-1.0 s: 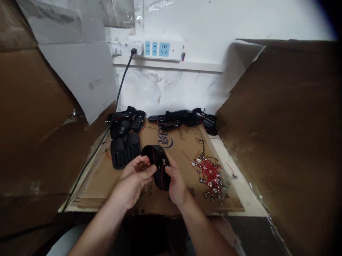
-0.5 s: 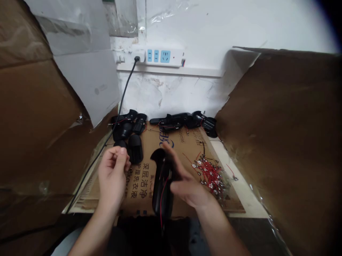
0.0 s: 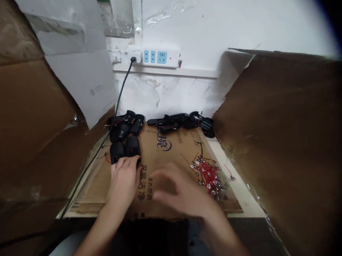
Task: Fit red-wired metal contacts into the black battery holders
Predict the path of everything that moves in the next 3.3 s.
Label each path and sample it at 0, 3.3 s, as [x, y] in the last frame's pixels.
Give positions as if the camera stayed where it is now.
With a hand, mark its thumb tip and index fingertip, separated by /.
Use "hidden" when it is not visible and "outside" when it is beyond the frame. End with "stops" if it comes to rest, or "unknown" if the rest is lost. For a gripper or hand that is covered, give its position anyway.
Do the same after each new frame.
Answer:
black battery holder: [133, 148] [153, 171]
left hand: [138, 166]/[140, 159] outside/[179, 254]
right hand: [156, 197]/[153, 178] [174, 155]/[168, 152]

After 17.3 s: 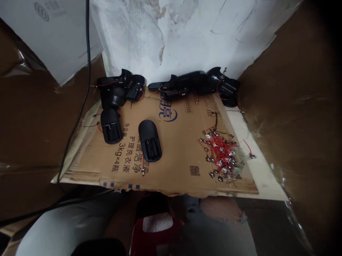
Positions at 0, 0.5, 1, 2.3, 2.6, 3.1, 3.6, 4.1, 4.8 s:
black battery holder: [150, 140] [150, 140] [150, 140] [154, 133] [166, 131] [161, 129] [158, 140] [158, 140] [156, 141]
red-wired metal contact: [144, 169] [144, 169] [144, 169] [140, 115] [145, 129] [145, 132] [152, 141] [150, 140] [147, 138]
right hand: [207, 183]/[201, 188] [214, 185]/[216, 203] [210, 173]/[200, 175] [144, 142]/[149, 124] [168, 126]/[162, 116] [162, 124]/[157, 110] [159, 126]/[151, 123] [162, 126]/[154, 121] [163, 124]/[152, 124]

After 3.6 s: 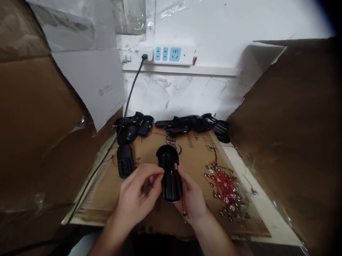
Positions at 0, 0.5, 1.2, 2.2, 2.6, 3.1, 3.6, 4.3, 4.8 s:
red-wired metal contact: [162, 173] [160, 172] [157, 169] [158, 171] [158, 173] [159, 173] [160, 175] [162, 177] [163, 183]
left hand: [158, 178]/[163, 172] [162, 173]/[165, 173] [162, 169]/[163, 178] [161, 175]/[167, 173] [161, 176]/[168, 175] [164, 176]/[170, 175] [164, 180]/[171, 177] [167, 181]/[173, 179] [169, 182]/[176, 182]
right hand: [177, 165]/[168, 160] [179, 164]/[170, 158] [180, 163]/[169, 161] [180, 164]/[170, 163] [179, 165]/[170, 165] [179, 165]/[172, 164] [181, 165]/[171, 160] [182, 167]/[173, 162] [184, 168]/[175, 158]

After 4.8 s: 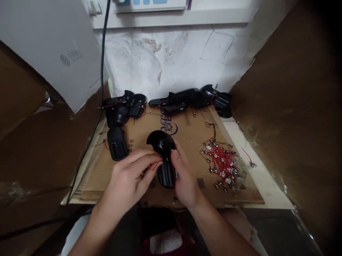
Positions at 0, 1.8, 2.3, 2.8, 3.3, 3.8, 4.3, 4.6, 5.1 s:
black battery holder: [117, 143] [138, 149] [147, 149] [142, 149] [141, 152] [137, 152] stops
red-wired metal contact: hidden hidden hidden hidden [206, 155] [239, 147] [182, 192] [139, 155] [121, 148]
left hand: [157, 163]/[164, 162] [147, 160]/[132, 130] [158, 164]/[143, 135] [156, 162]/[145, 135] [141, 153]/[138, 137] [156, 162]/[160, 160] [187, 193]/[182, 201] [136, 149]/[138, 151] [120, 144]/[120, 144]

